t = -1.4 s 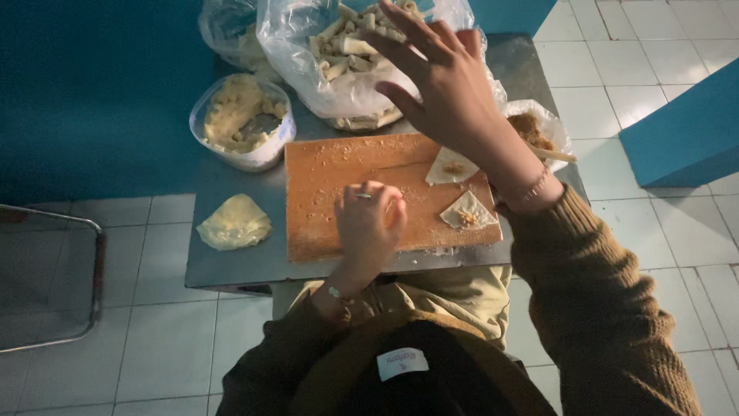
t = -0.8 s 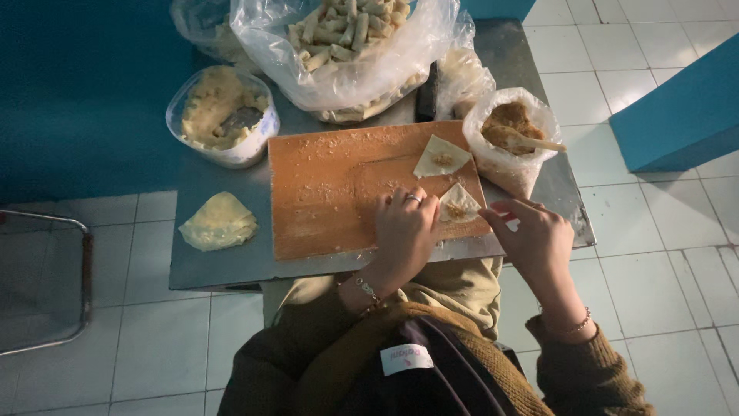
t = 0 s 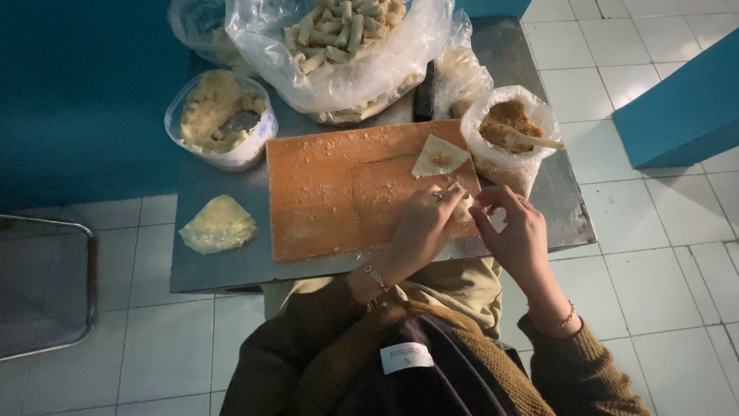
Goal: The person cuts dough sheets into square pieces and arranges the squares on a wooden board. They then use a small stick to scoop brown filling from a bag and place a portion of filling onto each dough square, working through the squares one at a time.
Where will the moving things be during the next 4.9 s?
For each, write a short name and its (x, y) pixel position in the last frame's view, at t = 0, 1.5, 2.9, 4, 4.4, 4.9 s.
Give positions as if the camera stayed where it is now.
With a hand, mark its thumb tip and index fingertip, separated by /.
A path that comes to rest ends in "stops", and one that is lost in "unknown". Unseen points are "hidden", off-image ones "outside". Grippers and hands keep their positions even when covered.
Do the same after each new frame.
dough wrapper with brown filling: (462, 208) (455, 198) (457, 193) (453, 179) (458, 178) hidden
left hand: (456, 212)/(461, 187) (453, 206)/(447, 199) (445, 202)/(448, 188) (284, 206)/(279, 190) (308, 211)/(306, 194) (402, 181)/(389, 179)
right hand: (473, 210)/(480, 197) (470, 207)/(466, 202) (466, 201)/(462, 191) (461, 185)/(460, 175) (463, 184)/(462, 172) (457, 49)/(474, 31)

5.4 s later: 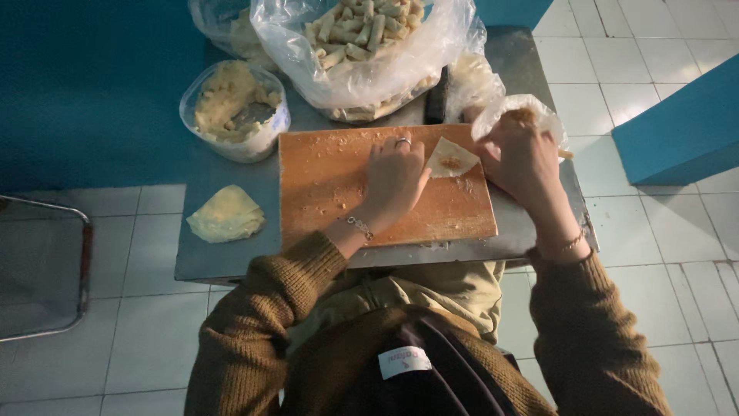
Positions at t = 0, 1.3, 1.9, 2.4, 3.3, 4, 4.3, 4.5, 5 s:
dough wrapper with brown filling: (451, 161) (449, 160) (453, 160) (452, 166) (450, 161) (449, 154) (447, 150) stops
left hand: (428, 172)/(416, 155) (417, 165)/(420, 167) (443, 157)/(450, 140) (441, 158)/(455, 139) (444, 172)/(446, 157) (433, 167)/(435, 171) (437, 160)/(446, 161) (438, 161)/(440, 163) (441, 155)/(437, 161)
right hand: (477, 149)/(480, 144) (466, 157)/(472, 144) (463, 161)/(471, 137) (463, 159)/(467, 130) (461, 163)/(462, 129) (458, 182)/(460, 126) (454, 165)/(456, 125) (449, 169)/(446, 130) (452, 159)/(441, 132)

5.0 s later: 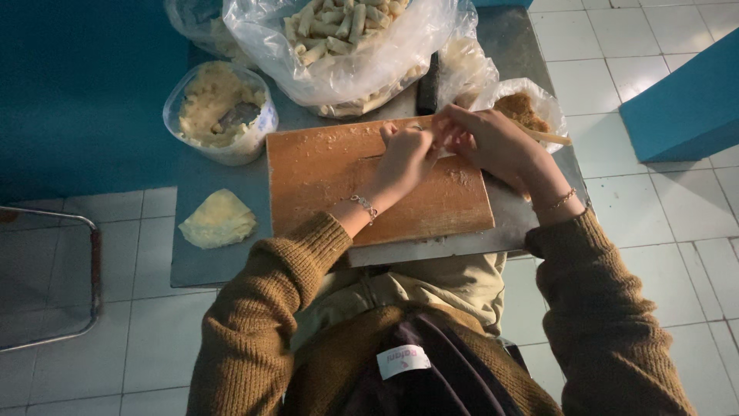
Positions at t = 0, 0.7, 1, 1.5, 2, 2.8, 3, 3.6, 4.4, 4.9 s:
dough wrapper with brown filling: (439, 139) (443, 138) (435, 141) (443, 136) (436, 134) (420, 129) (389, 128) hidden hidden hidden
thin pale dough wrapper: hidden hidden hidden hidden hidden hidden hidden (218, 201) (345, 218) (348, 223)
left hand: (438, 145)/(434, 152) (438, 152)/(442, 145) (433, 146)/(429, 145) (435, 152)/(432, 152) (432, 143)/(427, 143) (218, 217)/(201, 196) (224, 223)/(205, 207) (214, 205)/(204, 198) (361, 224)/(334, 178) (353, 224)/(336, 186)
right hand: (448, 150)/(436, 122) (454, 163)/(453, 142) (452, 151)/(449, 142) (447, 154)/(448, 137) (450, 143)/(439, 134) (425, 134)/(417, 122) (393, 141)/(388, 119) (375, 139)/(375, 102) (370, 255)/(370, 222) (377, 258)/(378, 232)

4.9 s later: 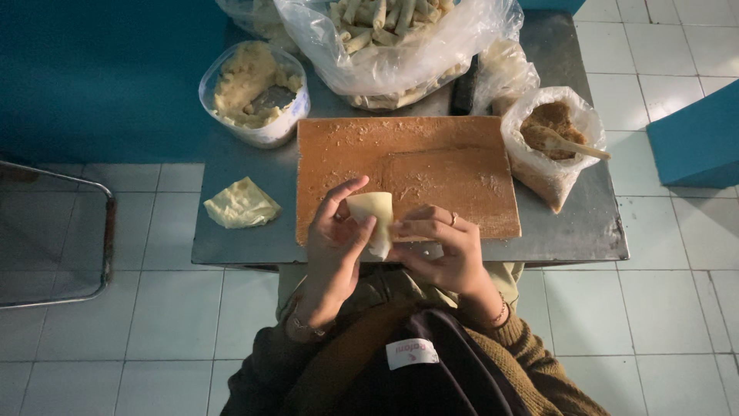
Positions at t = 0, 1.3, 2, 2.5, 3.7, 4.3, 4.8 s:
thin pale dough wrapper: (374, 217) (477, 147) (483, 211) (473, 213) stops
thin pale dough wrapper: hidden (407, 240) (389, 214) (392, 210) (421, 211) stops
yellowish dough wrapper piece: hidden hidden hidden hidden (245, 199) (252, 206) (386, 133)
left hand: (374, 219)/(360, 179) (393, 259)/(416, 208) (386, 224)/(390, 198) (388, 234)/(384, 213) (257, 208)/(232, 187) (240, 199)/(224, 190) (387, 125)/(388, 102)
right hand: (394, 255)/(399, 229) (501, 150)/(507, 130) (520, 211)/(504, 204) (399, 220)/(398, 208) (443, 203)/(458, 185) (444, 204)/(447, 197) (395, 167)/(396, 139)

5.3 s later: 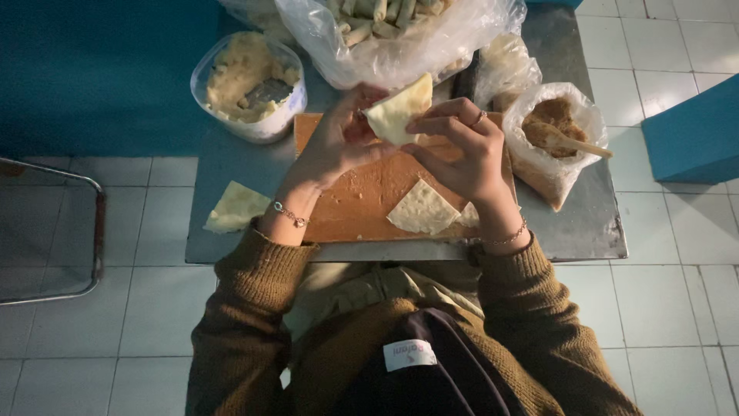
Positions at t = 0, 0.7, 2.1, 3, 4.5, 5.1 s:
yellowish dough wrapper piece: (398, 112) (388, 111) (391, 114) (360, 114) (380, 156) (380, 156)
thin pale dough wrapper: hidden hidden hidden (486, 83) (406, 158) (405, 163)
left hand: (392, 154)/(389, 96) (370, 105)/(370, 65) (406, 137)/(392, 122) (353, 111)/(353, 99) (408, 150)/(407, 147) (405, 158)/(404, 155)
right hand: (406, 146)/(415, 127) (400, 161)/(408, 128) (401, 148)/(407, 114) (506, 83)/(499, 68) (423, 148)/(425, 144) (424, 152)/(422, 151)

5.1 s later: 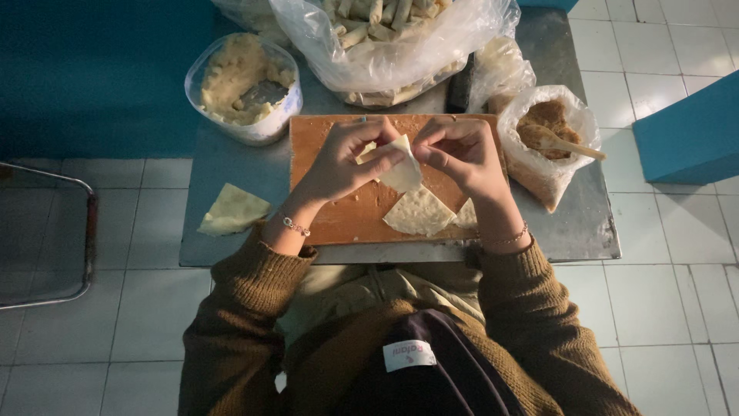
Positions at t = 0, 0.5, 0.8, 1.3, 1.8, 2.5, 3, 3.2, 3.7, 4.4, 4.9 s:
thin pale dough wrapper: (401, 165) (399, 163) (403, 149) (400, 136) (390, 128) (392, 125) (395, 132) (394, 134) (401, 122) (401, 128) (394, 136)
left hand: (401, 160)/(400, 157) (398, 156)/(395, 154) (399, 139)/(390, 129) (399, 142)/(399, 141) (380, 131)/(372, 139) (393, 146)/(390, 140) (404, 138)/(388, 111) (387, 128)/(380, 109) (398, 134)/(384, 103) (390, 138)/(394, 118) (395, 129)/(390, 106)
right hand: (420, 154)/(417, 153) (419, 156)/(421, 153) (420, 141)/(418, 140) (409, 138)/(407, 133) (410, 131)/(407, 134) (403, 137)/(409, 129) (402, 135)/(422, 115) (404, 133)/(419, 121) (413, 130)/(426, 109) (405, 131)/(401, 120) (398, 134)/(407, 129)

